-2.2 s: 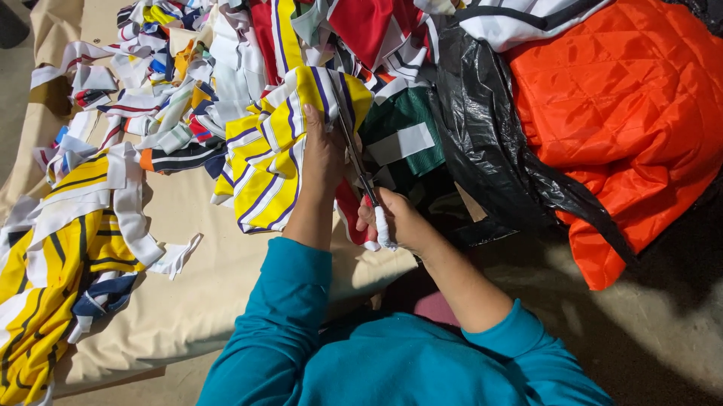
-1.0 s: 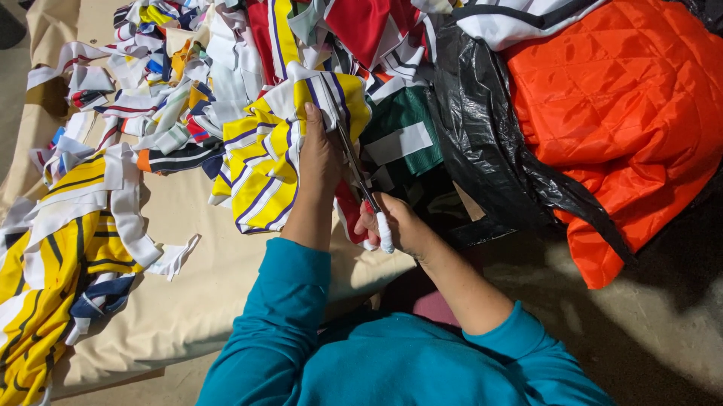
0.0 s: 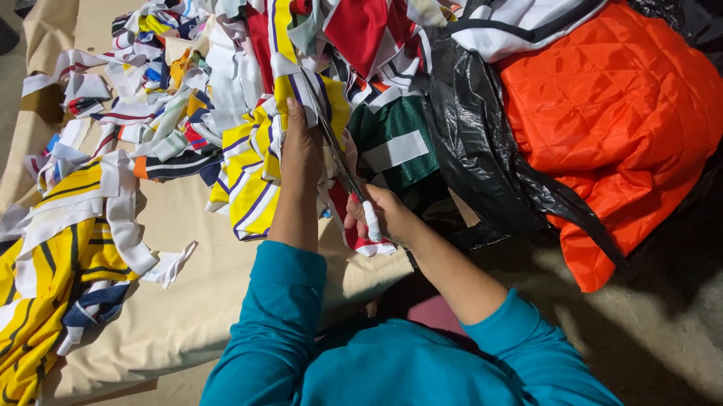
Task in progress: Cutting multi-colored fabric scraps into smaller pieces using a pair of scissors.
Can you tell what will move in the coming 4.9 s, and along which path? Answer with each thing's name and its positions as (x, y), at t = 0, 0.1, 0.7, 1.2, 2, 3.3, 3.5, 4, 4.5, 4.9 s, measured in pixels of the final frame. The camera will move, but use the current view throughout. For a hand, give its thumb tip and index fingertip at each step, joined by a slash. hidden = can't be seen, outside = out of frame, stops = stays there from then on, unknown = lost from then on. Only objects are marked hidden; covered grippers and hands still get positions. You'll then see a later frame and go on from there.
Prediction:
left hand: (289, 89)/(293, 88) (288, 92)/(293, 90) (295, 96)/(294, 93) (290, 107)/(303, 96) (283, 103)/(297, 89) (301, 114)/(315, 104) (301, 118)/(313, 109) (303, 111)/(310, 101) (288, 107)/(313, 100) (299, 108)/(315, 100)

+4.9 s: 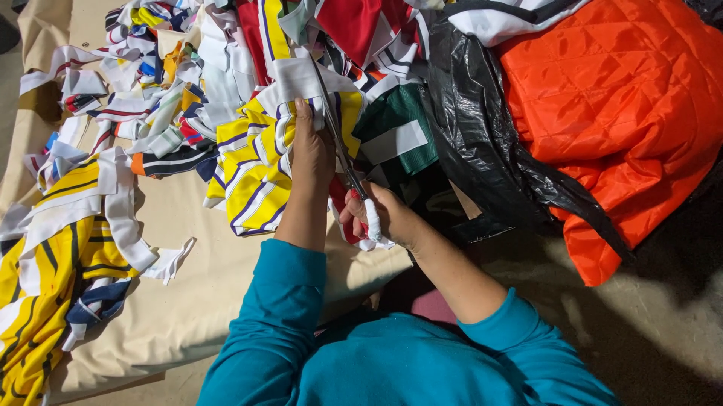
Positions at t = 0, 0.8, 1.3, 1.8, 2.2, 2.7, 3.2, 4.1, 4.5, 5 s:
large scissors with red and white wrapped handles: (348, 166) (350, 162) (352, 159) (357, 156) (356, 153) (354, 149) (359, 148) (419, 166) (433, 157) (398, 163)
yellow fabric with purple and white stripes: (271, 152) (271, 152) (271, 152) (276, 153) (275, 152) (274, 151) (275, 151) (261, 138) (271, 137) (260, 138)
left hand: (295, 101)/(312, 92) (300, 98)/(311, 92) (305, 97)/(307, 95) (312, 101)/(305, 98) (318, 105)/(308, 99) (320, 107)/(309, 101) (325, 113)/(314, 106) (280, 116)/(283, 116) (284, 131)/(294, 140) (293, 120)/(290, 131)
right hand: (343, 197)/(343, 205) (347, 193)/(346, 212) (347, 191)/(347, 211) (347, 182)/(348, 201) (348, 177)/(347, 192) (351, 175)/(348, 188) (356, 170)/(352, 182) (427, 208)/(449, 187) (446, 202)/(461, 180) (398, 198)/(398, 159)

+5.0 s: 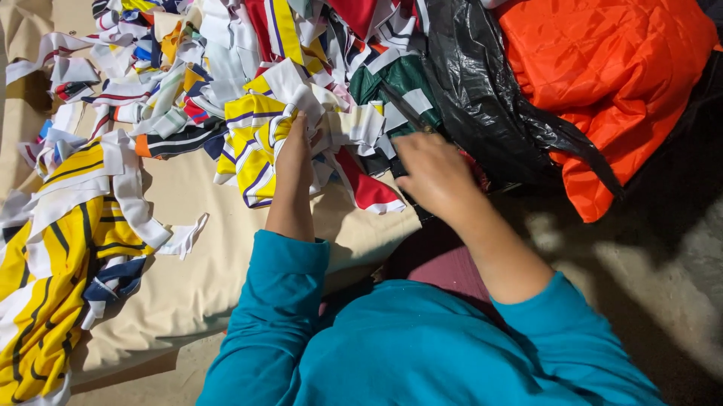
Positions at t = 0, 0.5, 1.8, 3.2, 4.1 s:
yellow fabric with purple and white stripes: (262, 131) (260, 135) (261, 151) (277, 124) (233, 97)
red fabric with white trim: (359, 14) (359, 14) hidden (352, 30) (352, 30)
left hand: (295, 111)/(291, 124) (290, 113)/(285, 127) (299, 121)/(282, 140) (304, 124)/(291, 110) (107, 121)/(84, 92)
right hand: (400, 184)/(398, 146) (350, 160)/(350, 157) unknown

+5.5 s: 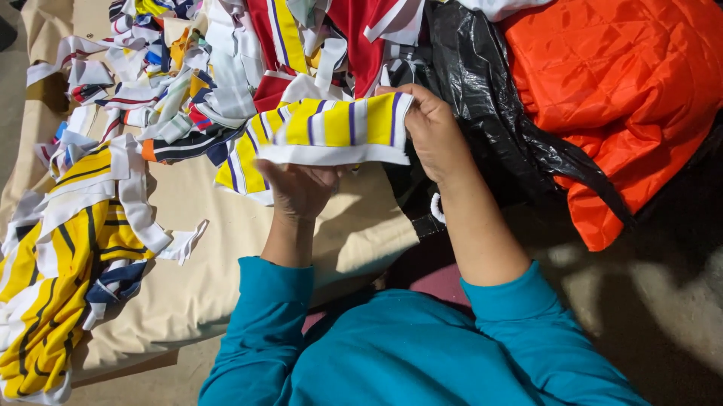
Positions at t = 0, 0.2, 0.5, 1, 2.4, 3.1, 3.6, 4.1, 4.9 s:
large scissors with red and white wrapped handles: (438, 205) (438, 205) (438, 205) (445, 162) (426, 226) (395, 225) (377, 203) (366, 185) (366, 176)
yellow fabric with purple and white stripes: (314, 133) (295, 147) (275, 86) (289, 136) (290, 140) (286, 143) (283, 143) stops
left hand: (249, 150)/(312, 122) (301, 134)/(336, 132) (231, 74)/(239, 60) (315, 102)/(317, 101) (302, 122)/(329, 108) (305, 114)/(333, 101) (302, 114)/(323, 98) (306, 109)/(321, 95) (297, 111)/(313, 96)
right hand: (392, 106)/(380, 95) (366, 128)/(350, 121) (395, 154)/(388, 136) (429, 202)/(438, 181) (429, 275)/(424, 255) (405, 263)/(404, 263) (386, 246)/(387, 244) (370, 223)/(375, 218) (372, 211)/(374, 213)

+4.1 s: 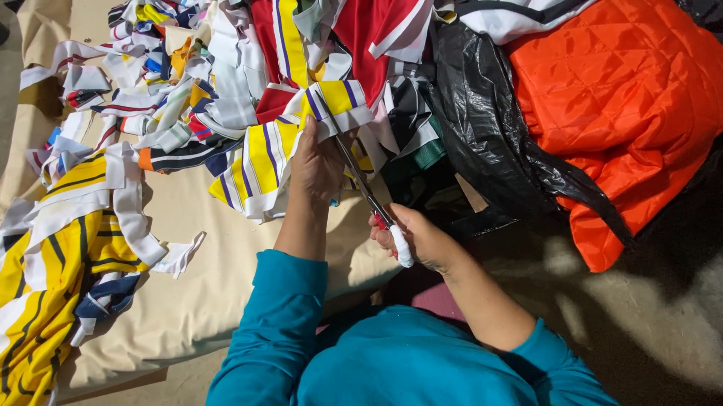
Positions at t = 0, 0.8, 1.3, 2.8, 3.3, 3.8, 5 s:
large scissors with red and white wrapped handles: (367, 194) (366, 185) (361, 170) (357, 156) (349, 156) (350, 159) (345, 162)
yellow fabric with purple and white stripes: (281, 149) (279, 150) (274, 155) (267, 157) stops
left hand: (308, 118)/(323, 105) (299, 119)/(314, 105) (297, 104)/(313, 100) (290, 92)/(296, 95) (289, 94)/(293, 96) (289, 92)/(292, 95) (285, 103)/(284, 102)
right hand: (369, 232)/(374, 226) (371, 220)/(372, 221) (364, 204)/(369, 201) (361, 188)/(367, 191) (352, 191)/(363, 192) (350, 195)/(363, 194) (347, 201)/(358, 198)

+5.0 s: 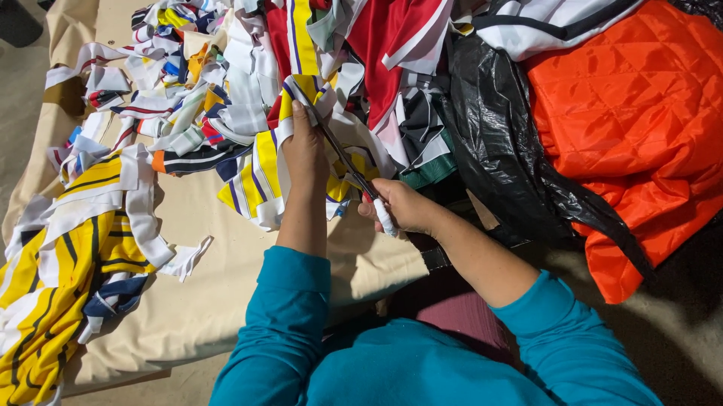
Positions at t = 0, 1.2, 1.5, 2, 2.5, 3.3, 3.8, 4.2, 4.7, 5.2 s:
yellow fabric with purple and white stripes: (271, 161) (276, 161) (276, 162) (274, 159) (274, 149) (279, 145) (278, 145) (281, 141) (265, 146) (267, 136)
left hand: (294, 109)/(294, 107) (311, 106)/(310, 117) (310, 106)/(312, 116) (303, 102)/(310, 110) (298, 100)/(300, 101) (305, 98)/(302, 105) (315, 96)/(303, 106) (323, 101)/(312, 109) (286, 100)/(284, 105) (298, 105)/(294, 104)

